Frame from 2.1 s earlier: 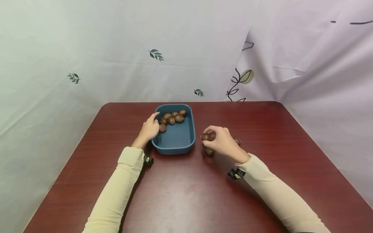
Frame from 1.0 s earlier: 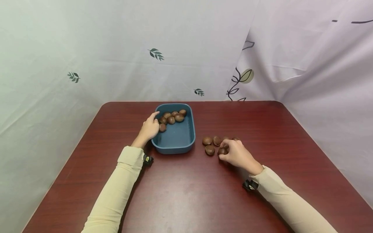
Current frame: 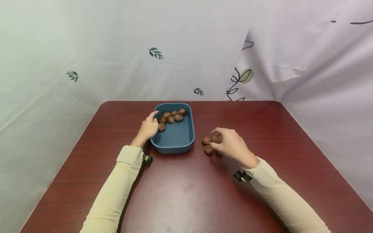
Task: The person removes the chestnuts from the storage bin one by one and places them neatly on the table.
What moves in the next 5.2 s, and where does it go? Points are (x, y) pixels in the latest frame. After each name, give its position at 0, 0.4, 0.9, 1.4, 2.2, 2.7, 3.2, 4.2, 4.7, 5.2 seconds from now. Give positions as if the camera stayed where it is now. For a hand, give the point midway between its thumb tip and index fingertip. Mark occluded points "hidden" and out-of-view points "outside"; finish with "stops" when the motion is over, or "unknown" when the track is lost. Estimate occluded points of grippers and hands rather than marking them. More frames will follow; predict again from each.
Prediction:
brown chestnut: (162, 126) (162, 126) (162, 126) (162, 126) (162, 128) (161, 132) (161, 134) (167, 134) (183, 133) (208, 138)
right hand: (208, 140) (181, 136) (164, 129) (157, 128) (155, 130) (155, 133) (154, 134) (158, 135) (177, 135) (204, 139)

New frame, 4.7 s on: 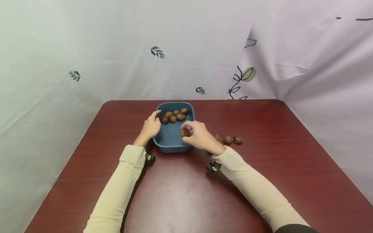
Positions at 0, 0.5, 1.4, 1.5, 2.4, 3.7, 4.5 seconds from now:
brown chestnut: (185, 133) (210, 137) (234, 140) (234, 140) (230, 145) stops
right hand: (179, 134) (207, 139) (231, 141) (232, 142) (227, 147) (228, 149) (228, 133)

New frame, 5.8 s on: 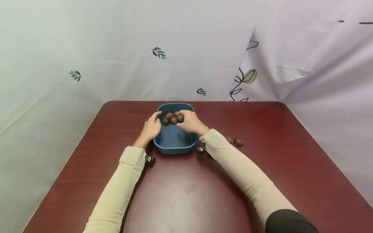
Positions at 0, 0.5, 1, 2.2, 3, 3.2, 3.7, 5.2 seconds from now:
brown chestnut: (180, 118) (179, 118) (177, 121) (195, 134) (239, 145) (242, 148) (243, 150) hidden
right hand: (173, 119) (172, 118) (171, 124) (189, 135) (235, 145) (238, 148) (239, 151) (212, 136)

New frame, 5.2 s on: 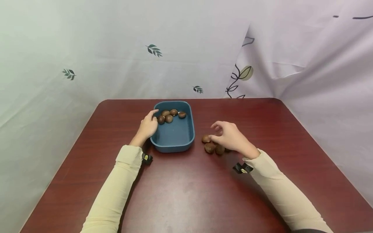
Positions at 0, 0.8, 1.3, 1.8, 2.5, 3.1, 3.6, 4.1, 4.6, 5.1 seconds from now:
right hand: (208, 133) (183, 131) (174, 131) (173, 125) (170, 119) (168, 120) (167, 121) (167, 123) (165, 131) (165, 133)

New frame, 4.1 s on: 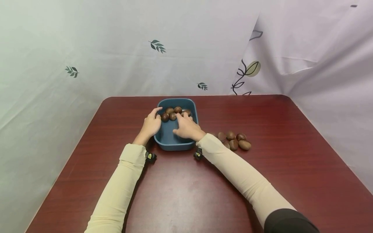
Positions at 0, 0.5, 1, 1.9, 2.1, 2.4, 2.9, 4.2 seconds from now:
right hand: (170, 122) (169, 129) stops

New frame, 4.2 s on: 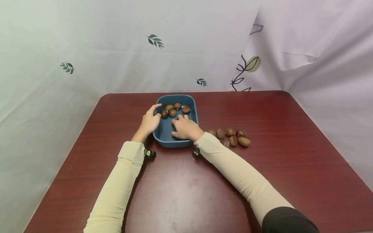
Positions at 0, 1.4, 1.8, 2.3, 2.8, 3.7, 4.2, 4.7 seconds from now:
brown chestnut: (173, 113) (173, 113) (173, 113) (173, 113) (171, 113) (170, 118) (172, 124) (175, 122)
right hand: (168, 129) (167, 128) (167, 127) (168, 118) (166, 118) (164, 122) (165, 126) (167, 124)

